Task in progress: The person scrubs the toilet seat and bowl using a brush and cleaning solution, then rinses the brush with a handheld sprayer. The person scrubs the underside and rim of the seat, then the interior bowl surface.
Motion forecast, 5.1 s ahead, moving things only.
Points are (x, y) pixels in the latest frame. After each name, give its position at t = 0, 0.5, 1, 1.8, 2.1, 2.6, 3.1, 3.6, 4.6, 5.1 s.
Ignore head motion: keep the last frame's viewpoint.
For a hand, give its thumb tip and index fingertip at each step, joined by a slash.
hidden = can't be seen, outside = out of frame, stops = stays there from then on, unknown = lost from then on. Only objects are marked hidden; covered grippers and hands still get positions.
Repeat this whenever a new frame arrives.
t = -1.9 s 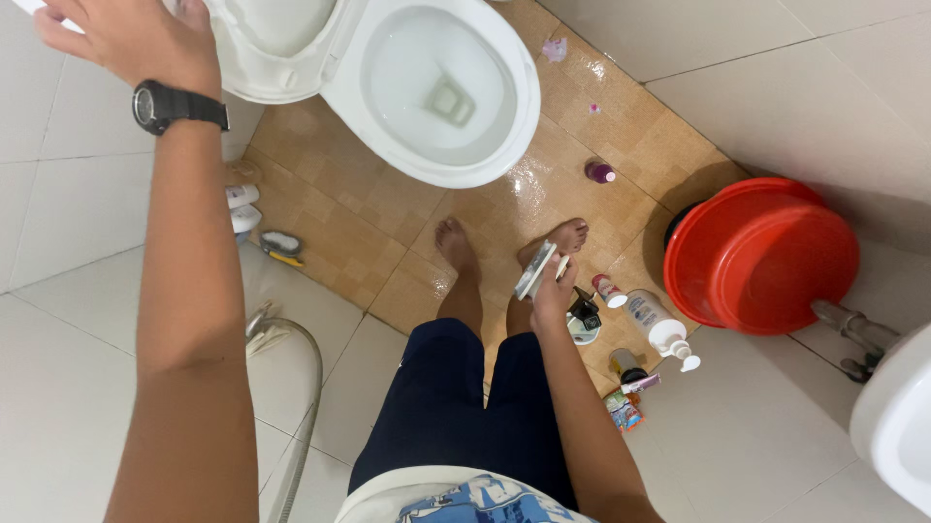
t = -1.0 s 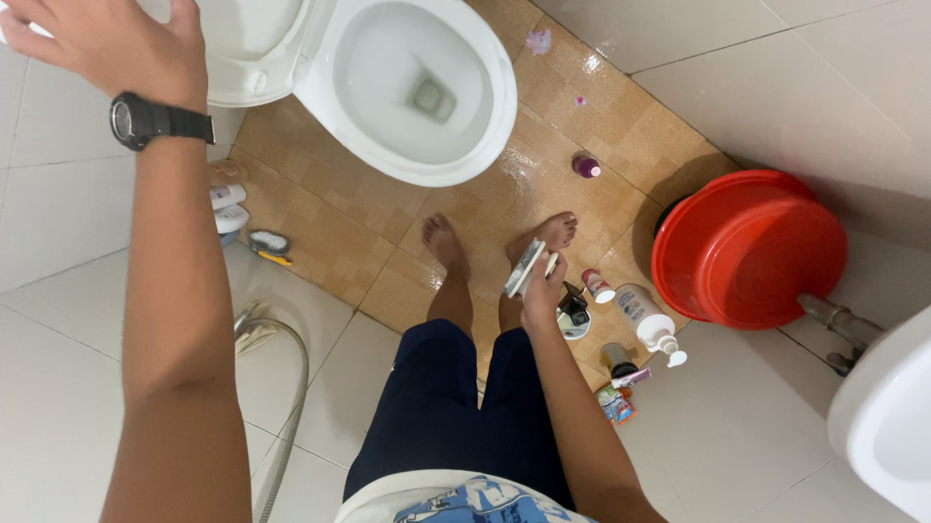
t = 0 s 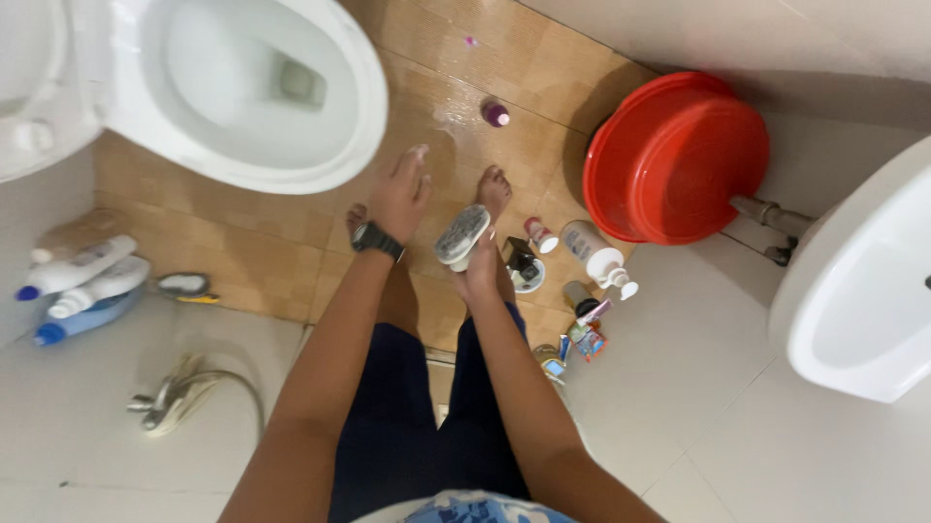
white scrub brush with grey pad: (463, 237) (526, 213) (535, 201) (478, 142) (475, 162) (735, 426) (850, 327) outside (907, 192) hidden
purple cleaning solution bottle: (495, 112) (495, 112) (493, 121) (411, 167) (379, 215) outside outside hidden hidden hidden
left hand: (425, 179)/(425, 148) (490, 146)/(484, 107) (495, 131)/(491, 109) (417, 191)/(400, 143) (390, 239)/(365, 168) outside outside unknown
right hand: (491, 229)/(469, 217) (549, 202)/(527, 193) (558, 184)/(532, 180) (502, 130)/(469, 119) (502, 133)/(461, 123) (798, 391)/(705, 390) (918, 293)/(834, 311) outside outside/(926, 98) unknown

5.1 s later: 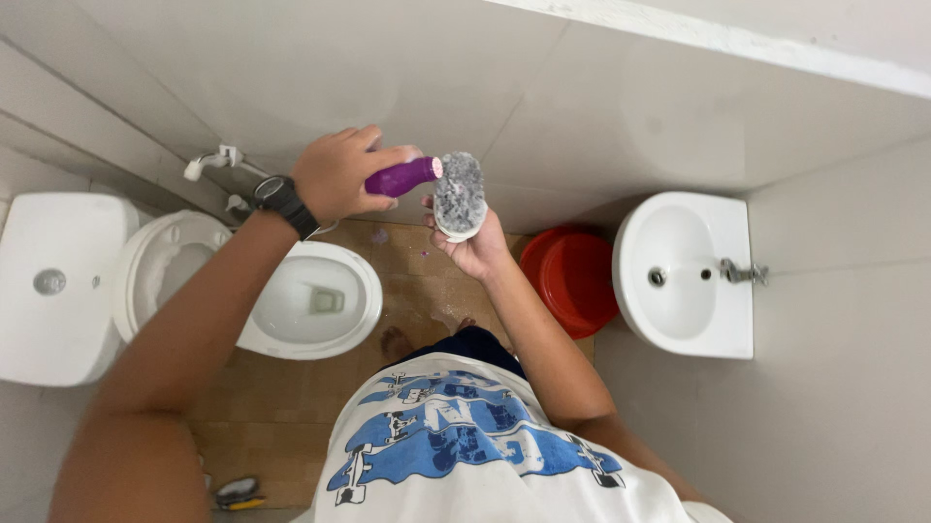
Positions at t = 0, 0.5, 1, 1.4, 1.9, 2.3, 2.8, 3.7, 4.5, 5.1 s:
white scrub brush with grey pad: (460, 195) (422, 235) (358, 256) (358, 275) (351, 289) (240, 285) (142, 340) (170, 342) (165, 336) (173, 342)
purple cleaning solution bottle: (396, 177) (40, 309) outside (14, 334) (14, 334) hidden hidden hidden hidden hidden
left hand: (390, 207)/(411, 157) (92, 290)/(21, 292) (19, 314)/outside (93, 376)/(61, 378) (137, 346)/(109, 331) (138, 345)/(118, 335) (134, 347)/(133, 343) (129, 342)/(125, 343) (176, 362)/(151, 362) (185, 363)/(160, 363)
right hand: (459, 190)/(432, 189) (425, 231)/(407, 233) (366, 248)/(348, 256) (360, 256)/(343, 269) (354, 276)/(340, 278) (246, 282)/(243, 258) (146, 326)/(148, 307) (174, 348)/(166, 326) (171, 342)/(164, 326) (178, 346)/(165, 334)

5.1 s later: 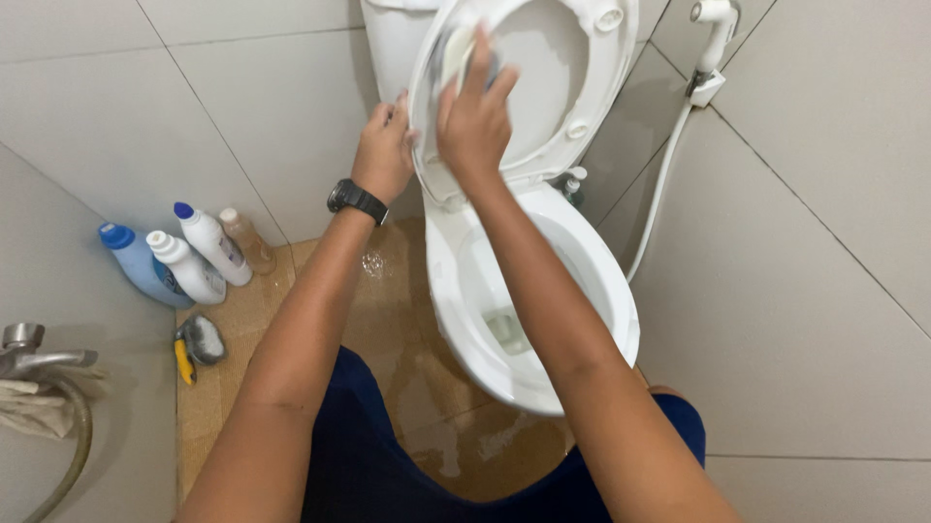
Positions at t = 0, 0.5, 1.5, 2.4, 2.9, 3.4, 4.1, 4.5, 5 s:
white scrub brush with grey pad: (463, 61) (470, 37) (506, 41) (451, 97) (474, 40) (454, 88) (465, 174) (453, 168) (457, 169)
left hand: (410, 131)/(407, 89) (412, 128)/(406, 91) (416, 129)/(413, 95) (411, 132)/(415, 115) (404, 125)/(420, 111) (406, 111)/(418, 122) (420, 118)/(411, 92) (419, 123)/(412, 98) (422, 126)/(413, 95)
right hand: (451, 80)/(480, 30) (464, 51)/outside (480, 53)/outside (443, 123)/(460, 79) (451, 73)/(490, 34) (438, 119)/(464, 76) (452, 194)/(461, 158) (441, 193)/(447, 160) (434, 192)/(449, 151)

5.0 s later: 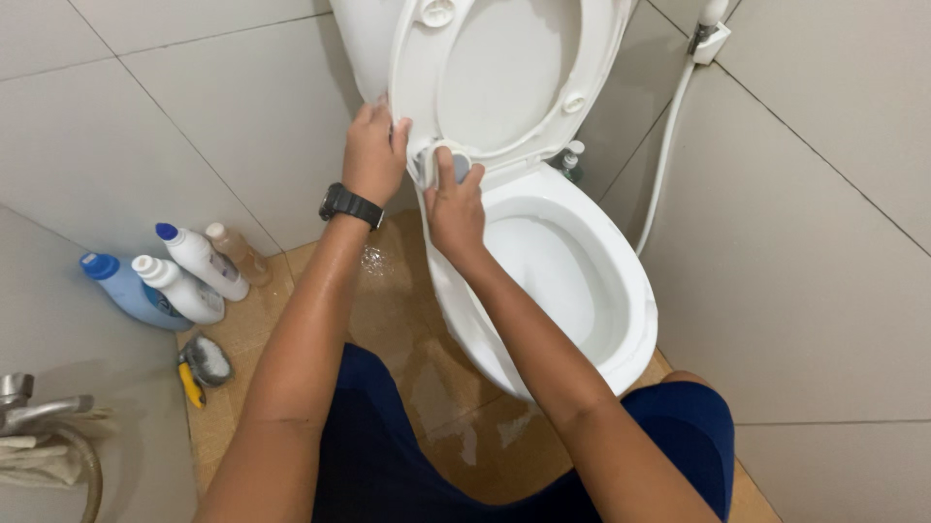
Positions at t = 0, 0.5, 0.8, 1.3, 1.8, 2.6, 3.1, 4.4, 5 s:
white scrub brush with grey pad: (445, 164) (448, 165) (469, 69) outside outside (617, 24) outside (579, 99) (562, 132)
left hand: (403, 121)/(389, 88) (402, 122)/(389, 95) (403, 123)/(391, 94) (404, 123)/(392, 97) (403, 122)/(393, 101) (405, 126)/(396, 112) (405, 124)/(391, 103) (407, 129)/(394, 119) (408, 127)/(397, 117)
right hand: (423, 191)/(435, 146) (436, 196)/(448, 148) (454, 90)/(507, 30) outside outside (596, 48)/(623, 4) outside (579, 112)/(606, 97) (560, 130)/(585, 111)

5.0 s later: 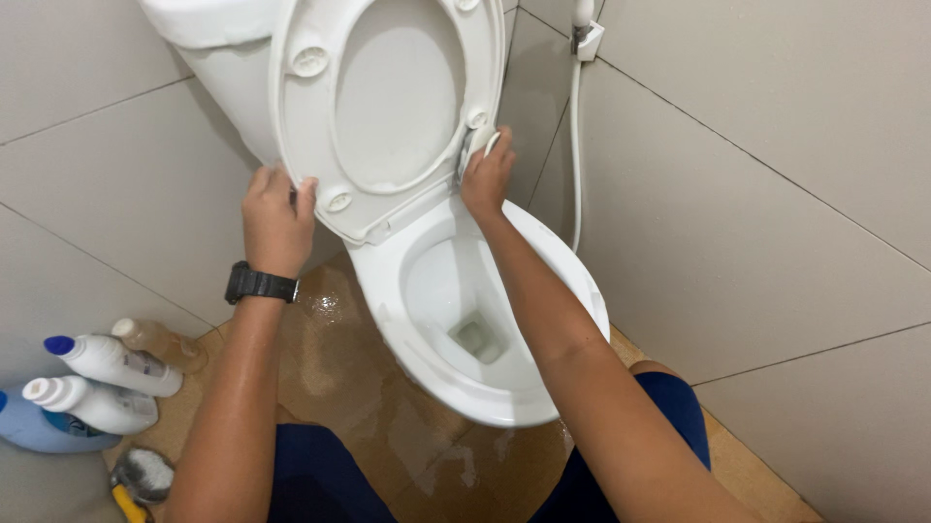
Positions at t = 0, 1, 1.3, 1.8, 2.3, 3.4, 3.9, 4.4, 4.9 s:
white scrub brush with grey pad: (479, 148) (489, 114) (482, 129) (476, 141) (481, 144) (381, 214) (409, 206) (440, 191) (413, 208)
right hand: (475, 147)/(495, 124) (495, 122)/(525, 105) (487, 130)/(512, 108) (482, 139)/(506, 115) (485, 140)/(499, 110) (380, 213)/(422, 198) (402, 215)/(438, 185) (441, 188)/(471, 179) (421, 192)/(452, 181)

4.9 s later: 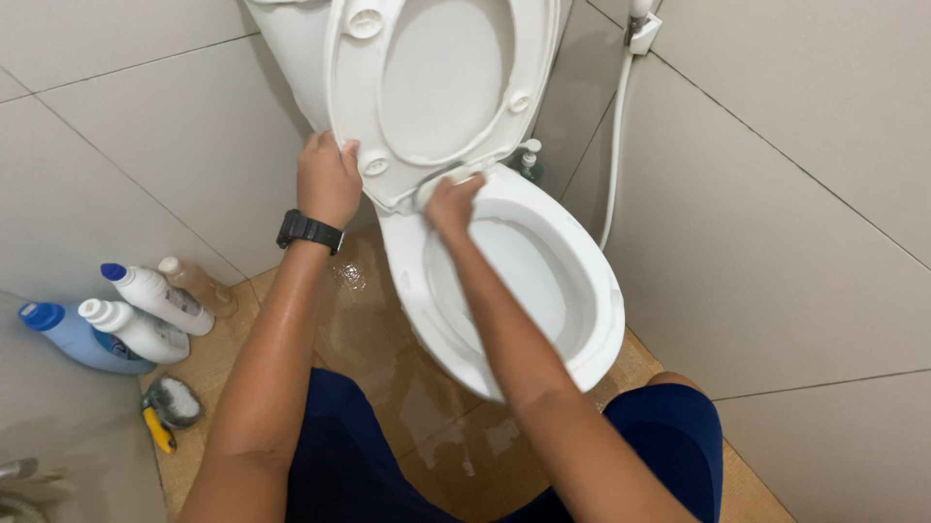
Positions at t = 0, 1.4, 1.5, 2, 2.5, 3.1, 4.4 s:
white scrub brush with grey pad: (444, 183) (417, 181) (416, 173) (418, 183) (420, 192) (377, 58) (375, 130)
left hand: (355, 145)/(342, 147) (418, 187)/(365, 174) (417, 185)/(365, 173) (397, 195)/(376, 181) (376, 187)/(364, 172) (359, 161)/(333, 127) (338, 163)/(354, 163)
right hand: (453, 169)/(485, 161) (358, 199)/(411, 182) (357, 199)/(411, 180) (368, 207)/(396, 181) (392, 214)/(403, 183) (364, 72)/(364, 6) (369, 145)/(369, 98)

